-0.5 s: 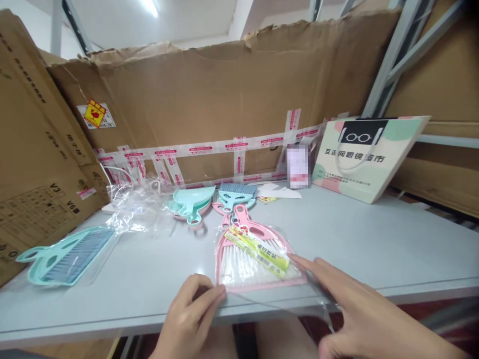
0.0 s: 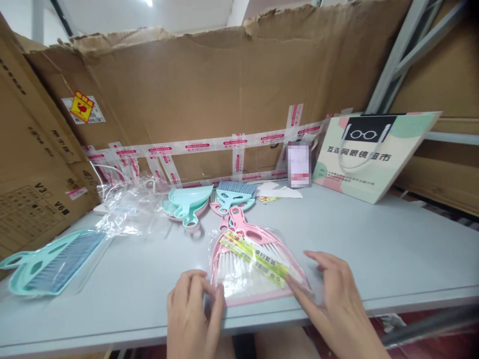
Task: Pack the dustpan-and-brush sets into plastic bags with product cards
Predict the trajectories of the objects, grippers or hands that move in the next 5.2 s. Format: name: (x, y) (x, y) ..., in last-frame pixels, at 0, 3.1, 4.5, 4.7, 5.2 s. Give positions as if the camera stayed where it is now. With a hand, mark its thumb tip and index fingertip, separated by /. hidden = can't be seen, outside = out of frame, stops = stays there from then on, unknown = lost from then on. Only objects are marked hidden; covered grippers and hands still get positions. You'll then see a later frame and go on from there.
bagged pink dustpan-and-brush set: (253, 261) (360, 216) stops
teal dustpan: (188, 199) (201, 184) (224, 237) (217, 229) (215, 227)
teal brush with blue bristles: (236, 192) (236, 192) (243, 188) (237, 195) (247, 177)
left hand: (217, 289)/(212, 293) (186, 195)/(194, 201) (200, 216)/(208, 214) (195, 212)/(202, 209) (194, 211)/(201, 209)
right hand: (295, 280)/(302, 259) (375, 188)/(375, 188) (231, 211)/(220, 204) (246, 202)/(234, 198) (260, 174)/(253, 168)

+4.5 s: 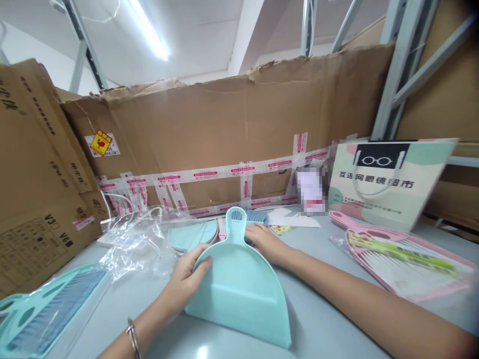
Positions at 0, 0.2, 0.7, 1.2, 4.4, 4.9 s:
teal dustpan: (239, 284) (231, 273) (229, 270) (220, 256) (231, 269) (232, 265)
teal brush with blue bristles: (255, 218) (249, 227) (260, 208) (303, 229) (231, 265) (231, 262)
left hand: (212, 256)/(219, 251) (206, 251)/(213, 246) (204, 249)/(211, 246) (196, 242)/(203, 237) (210, 248)/(215, 246) (210, 247)/(214, 243)
right hand: (243, 244)/(231, 237) (259, 234)/(246, 230) (275, 206)/(266, 198) (335, 161)/(316, 178) unknown

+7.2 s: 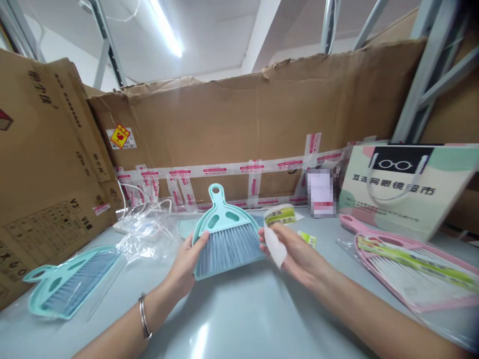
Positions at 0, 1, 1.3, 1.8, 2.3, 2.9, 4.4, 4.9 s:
teal dustpan: (225, 238) (225, 231) (236, 237) (258, 226) (233, 261) (236, 258) (242, 258) (236, 239)
teal brush with blue bristles: (225, 234) (222, 223) (232, 227) (255, 218) (226, 250) (230, 247) (239, 249) (235, 234)
green and yellow product card: (278, 224) (232, 240) (241, 247) (261, 234) (241, 265) (241, 258) (238, 256) (235, 236)
clear plastic bag: hidden hidden (152, 241) (148, 232) (172, 217) (218, 208) (237, 230) (235, 229)
left hand: (210, 230)/(211, 227) (219, 239)/(211, 229) (225, 241)/(219, 229) (172, 234)/(175, 237) (169, 219)/(173, 222) (208, 240)/(215, 241) (224, 247)/(219, 238) (217, 254)/(222, 236)
right hand: (264, 226)/(269, 228) (246, 246)/(256, 252) (247, 247)/(244, 241) (264, 236)/(266, 228) (248, 257)/(245, 253) (248, 253)/(247, 250) (257, 243)/(253, 239) (262, 242)/(254, 232)

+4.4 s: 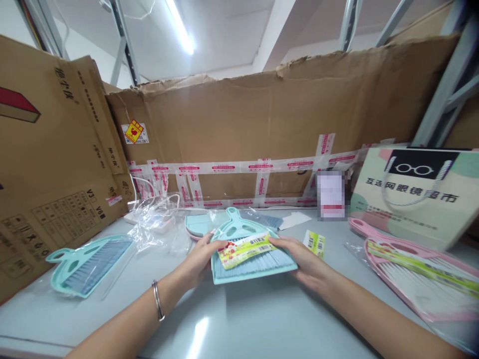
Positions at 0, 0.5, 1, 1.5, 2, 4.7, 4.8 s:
teal dustpan: (249, 253) (244, 234) (245, 221) (240, 217) (240, 217) outside outside
teal brush with blue bristles: (245, 244) (243, 230) (244, 216) (238, 210) (240, 212) outside outside
green and yellow product card: (245, 250) (245, 230) (250, 219) (246, 222) (243, 232) outside outside
clear plastic bag: (245, 225) (244, 224) (247, 223) (244, 215) (242, 216) outside outside
clear plastic bag: (156, 229) (156, 229) (156, 229) (156, 229) (156, 229) (114, 241) (118, 237)
left hand: (231, 241)/(227, 232) (226, 247)/(230, 231) (217, 225)/(222, 231) (224, 233)/(221, 230) (222, 236)/(210, 211) (124, 229)/(125, 224) (124, 230)/(126, 224)
right hand: (264, 240)/(260, 236) (269, 238)/(262, 229) (273, 227)/(278, 234) (273, 235)/(269, 216) (268, 233)/(263, 226) unknown

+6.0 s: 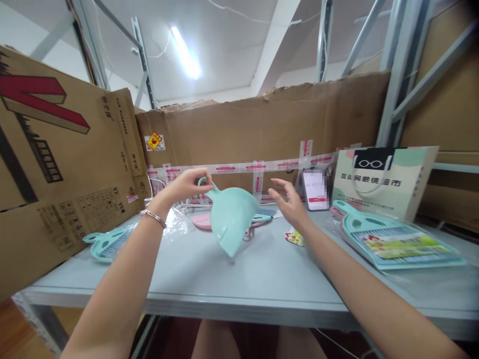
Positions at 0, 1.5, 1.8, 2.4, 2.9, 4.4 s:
teal dustpan: (231, 215) (220, 227) (221, 229) (231, 230) (225, 239) (241, 242)
teal brush with blue bristles: (261, 217) (281, 201) (266, 234) (269, 257) (251, 245) (239, 240)
left hand: (214, 187)/(210, 187) (216, 209)/(218, 204) (219, 212)/(222, 207) (226, 214)/(230, 211) (233, 212)/(238, 212) (238, 211)/(237, 216)
right hand: (271, 191)/(271, 181) (306, 171)/(302, 176) (270, 192)/(267, 191) (267, 205)/(262, 201) (245, 193)/(246, 199) (234, 209)/(239, 213)

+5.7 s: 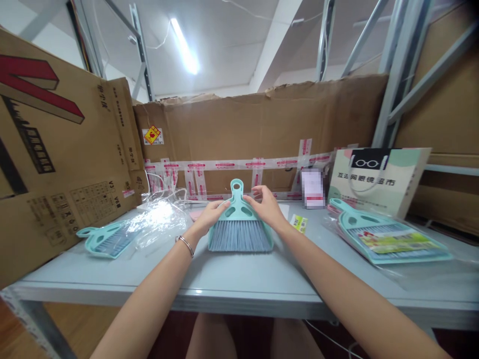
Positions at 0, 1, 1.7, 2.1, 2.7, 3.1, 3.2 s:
teal dustpan: (239, 225) (237, 233) (222, 217) (233, 233) (236, 231) (240, 235) (246, 237)
teal brush with blue bristles: (239, 223) (242, 232) (249, 221) (236, 230) (237, 228) (240, 231) (246, 233)
right hand: (243, 198)/(249, 191) (236, 214)/(242, 215) (243, 206)/(248, 206) (233, 211)/(240, 216) (235, 207)/(239, 214) (240, 203)/(246, 204) (242, 201)/(242, 202)

